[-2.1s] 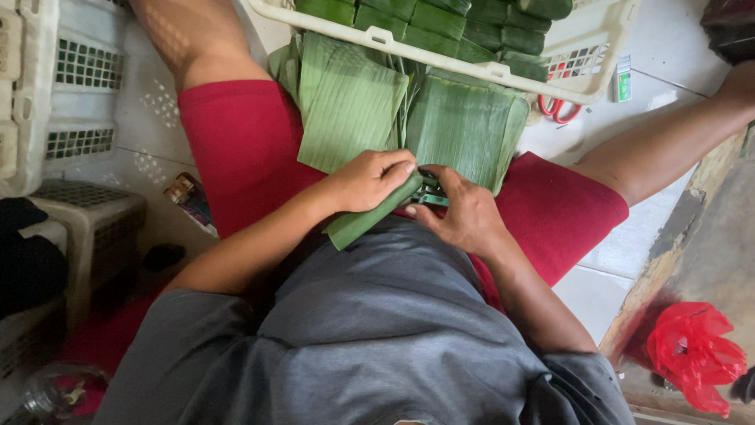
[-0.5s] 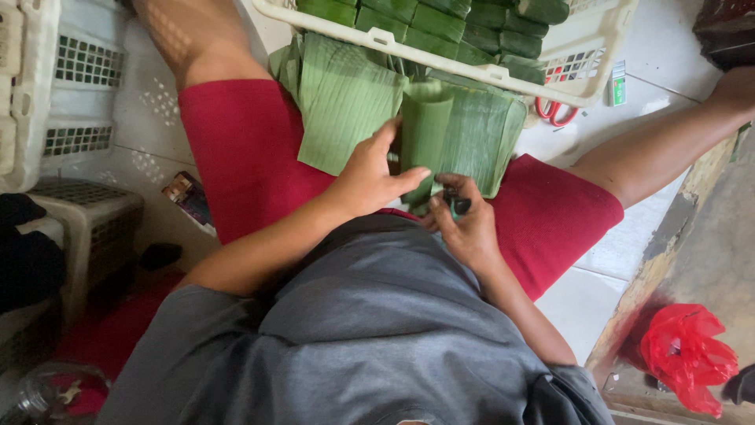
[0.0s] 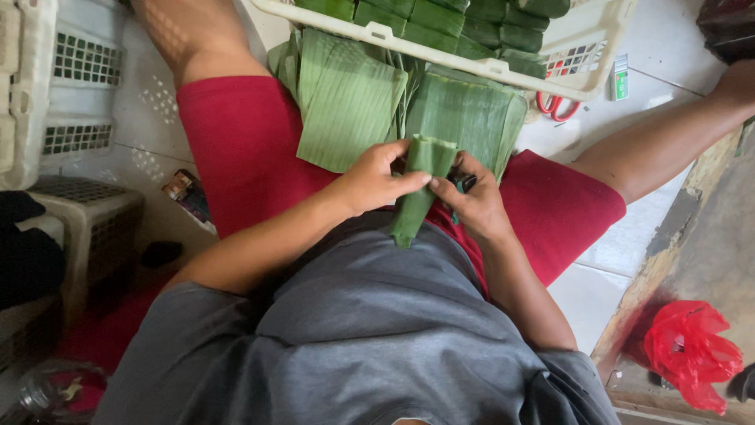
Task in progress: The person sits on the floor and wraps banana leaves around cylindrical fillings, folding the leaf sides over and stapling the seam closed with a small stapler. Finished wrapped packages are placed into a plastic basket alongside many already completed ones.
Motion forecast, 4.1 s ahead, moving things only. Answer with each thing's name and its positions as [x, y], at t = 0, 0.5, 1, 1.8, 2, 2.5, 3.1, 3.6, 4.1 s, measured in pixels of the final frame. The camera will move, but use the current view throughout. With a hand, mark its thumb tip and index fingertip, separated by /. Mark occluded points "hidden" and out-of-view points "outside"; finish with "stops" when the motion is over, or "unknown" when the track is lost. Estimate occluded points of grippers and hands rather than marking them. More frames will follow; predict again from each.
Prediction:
folded banana leaf package: [421, 189] [410, 211] [412, 207] [405, 194] [398, 198] [393, 204] [390, 200] [375, 156] [380, 152]
small teal stapler: [462, 189] [453, 194] [453, 200] [446, 200] [429, 211] [425, 200] [427, 194] [440, 154] [440, 154]
red-handled scissors: [554, 102] [554, 102] [554, 102] [554, 102] [554, 102] [554, 102] [554, 102] [546, 103] [561, 120]
left hand: [424, 179]/[427, 160] [408, 184]/[416, 177] [414, 195]/[405, 167] [408, 158]/[419, 167] [409, 157]/[414, 167] [414, 176]/[409, 176] [410, 165]/[405, 169] [367, 115]/[390, 114] [364, 117]/[389, 112]
right hand: [433, 181]/[438, 171] [433, 182]/[433, 172] [429, 191]/[429, 185] [438, 169]/[438, 171] [425, 189]/[422, 169] [405, 213]/[423, 178] [409, 202]/[421, 169] [551, 92]/[549, 87] [549, 99]/[554, 98]

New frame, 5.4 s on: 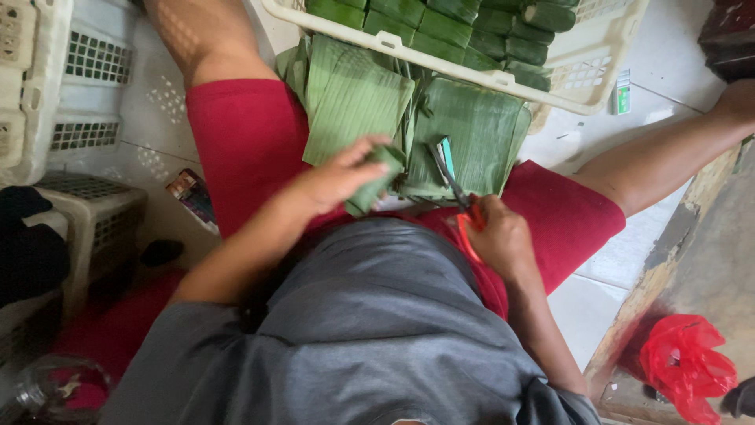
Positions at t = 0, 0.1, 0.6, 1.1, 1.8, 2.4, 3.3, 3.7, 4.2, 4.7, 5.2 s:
folded banana leaf package: [375, 179] [310, 127] hidden hidden hidden hidden hidden hidden hidden hidden hidden
red-handled scissors: [465, 210] [485, 208] [525, 170] [535, 169] stops
narrow banana leaf strip: hidden hidden hidden hidden [424, 145] [398, 149] [403, 151] [417, 158] [415, 161] [432, 151] [422, 163]
cylindrical leaf-wrapped filling: [549, 17] [549, 17] [549, 17] [549, 17] [549, 17] [549, 17] [538, 22] [436, 162] [422, 155] [429, 176] [423, 178]
left hand: [383, 162]/[392, 138] [291, 106]/[312, 87] [355, 112]/[347, 90] [393, 129]/[384, 115] [405, 133]/[399, 111] [399, 131]/[413, 118] [406, 129]/[413, 118] [413, 131]/[424, 128] [420, 142]/[426, 134] [422, 162]/[434, 162] [410, 152]/[424, 152]
right hand: [453, 220]/[480, 209] [475, 214]/[501, 204] [523, 182]/[551, 175] [532, 186]/[547, 178] [419, 165]/[425, 141] [548, 67]/[551, 57] [520, 36]/outside [446, 177]/[454, 145] [455, 170]/[460, 147] [444, 171]/[464, 157] [427, 194]/[435, 168]

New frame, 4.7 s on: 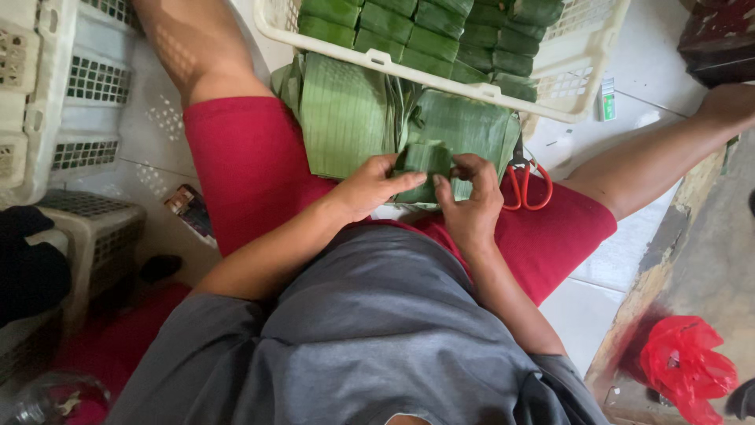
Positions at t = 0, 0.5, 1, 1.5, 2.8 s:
small teal stapler: [436, 163] [436, 163] [436, 163] [443, 165] [483, 152]
narrow banana leaf strip: [425, 161] [415, 173] [411, 210] [420, 148] hidden
cylindrical leaf-wrapped filling: [422, 185] [417, 187] [412, 220] [422, 158] hidden
wide dark green banana leaf sheet: [466, 133] [466, 133] [466, 133] [466, 133] [487, 128]
left hand: [415, 171]/[427, 172] [404, 162]/[417, 162] [418, 207]/[402, 198] [427, 137]/[424, 118] [463, 139]/[442, 126]
right hand: [437, 180]/[455, 166] [421, 203]/[428, 178] [423, 220]/[423, 197] [422, 169]/[437, 147] [456, 162]/[474, 147]

